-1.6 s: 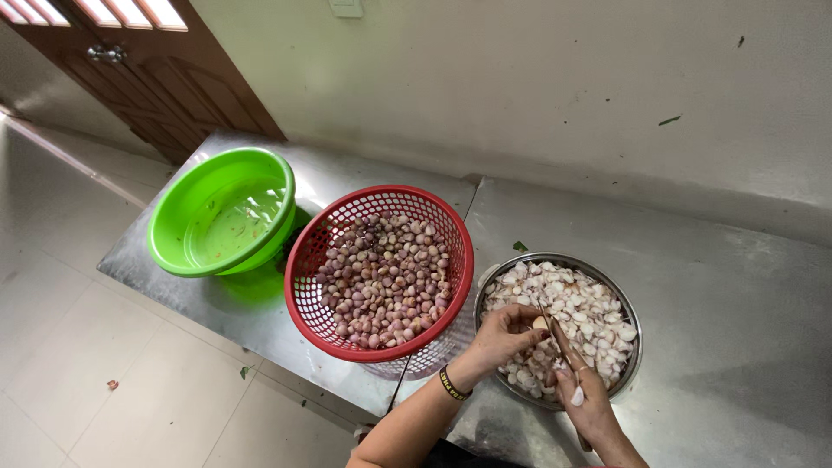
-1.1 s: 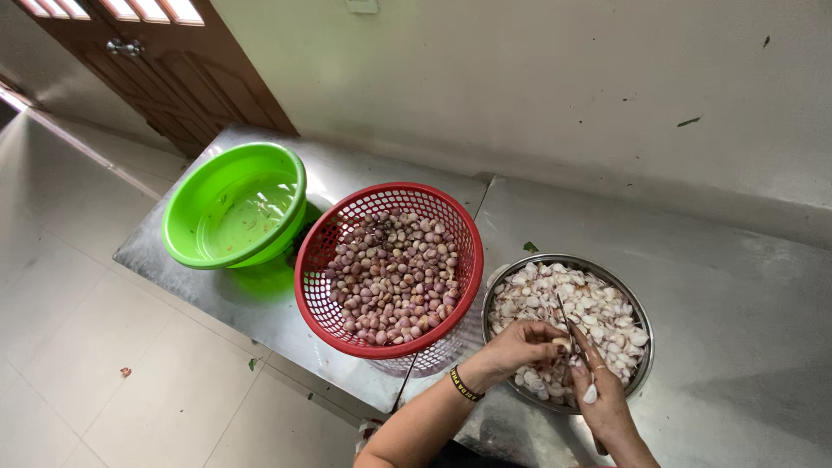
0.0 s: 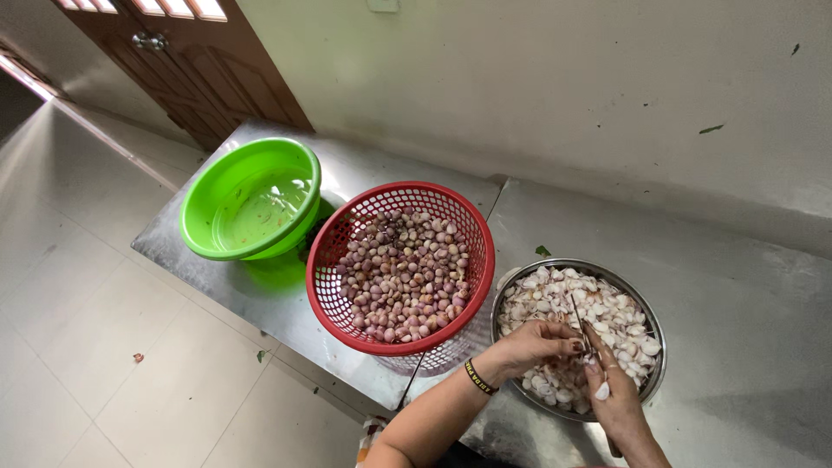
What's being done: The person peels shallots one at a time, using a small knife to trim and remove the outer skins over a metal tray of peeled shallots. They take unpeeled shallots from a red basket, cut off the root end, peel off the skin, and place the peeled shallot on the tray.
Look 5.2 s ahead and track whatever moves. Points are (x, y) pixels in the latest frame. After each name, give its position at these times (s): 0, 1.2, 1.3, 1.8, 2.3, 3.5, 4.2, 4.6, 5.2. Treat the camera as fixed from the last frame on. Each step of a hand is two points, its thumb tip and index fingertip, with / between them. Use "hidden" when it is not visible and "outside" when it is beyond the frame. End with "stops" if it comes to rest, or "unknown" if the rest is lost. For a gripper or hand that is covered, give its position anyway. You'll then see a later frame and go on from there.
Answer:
small pale shallot: (578, 344) (569, 337) (569, 338) (572, 330) (575, 325) (584, 341) (582, 340) (575, 330) (571, 334)
left hand: (579, 343)/(586, 341) (567, 332)/(573, 332) (570, 333)/(574, 332) (573, 329)/(577, 325) (575, 325)/(578, 322) (586, 340)/(586, 342) (585, 337)/(583, 342) (580, 331)/(579, 331) (573, 334)/(573, 334)
right hand: (588, 368)/(589, 332) (582, 374)/(582, 339) (580, 372)/(582, 337) (587, 376)/(592, 347) (589, 370)/(588, 338) (590, 366)/(592, 340) (589, 362)/(585, 343) (601, 373)/(589, 385) (599, 372)/(584, 392)

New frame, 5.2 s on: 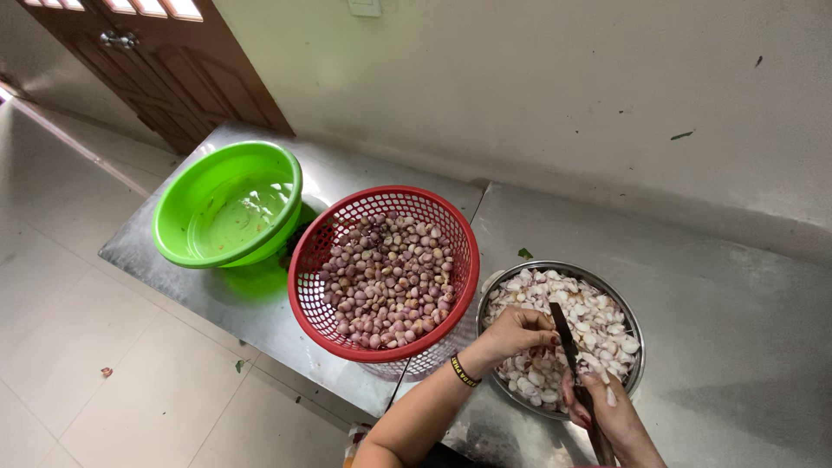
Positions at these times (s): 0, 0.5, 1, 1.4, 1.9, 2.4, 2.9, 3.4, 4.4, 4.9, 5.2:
small knife with wooden handle: (578, 378) (582, 386) (577, 376) (590, 371) (598, 380) (596, 382) (576, 364) (579, 369) (566, 367) stops
small purple shallot: hidden hidden hidden hidden hidden hidden hidden hidden (542, 315) (554, 326) (552, 333)
left hand: (558, 335)/(558, 335) (552, 356)/(545, 354) (569, 351)/(565, 351) (565, 335)/(560, 342) (561, 342)/(556, 347) (572, 352)/(564, 359) (558, 336)/(545, 311) (346, 279)/(346, 274) (555, 310)/(555, 315) (556, 327)/(559, 321) (550, 332)/(556, 327)
right hand: (584, 372)/(570, 392) (590, 382)/(576, 396) (577, 367)/(557, 384) (597, 361)/(583, 385) (601, 372)/(596, 408) (601, 377)/(583, 397) (579, 347)/(556, 371) (573, 354)/(588, 326) (563, 358)/(563, 332) (562, 365)/(565, 338) (563, 370)/(569, 335)

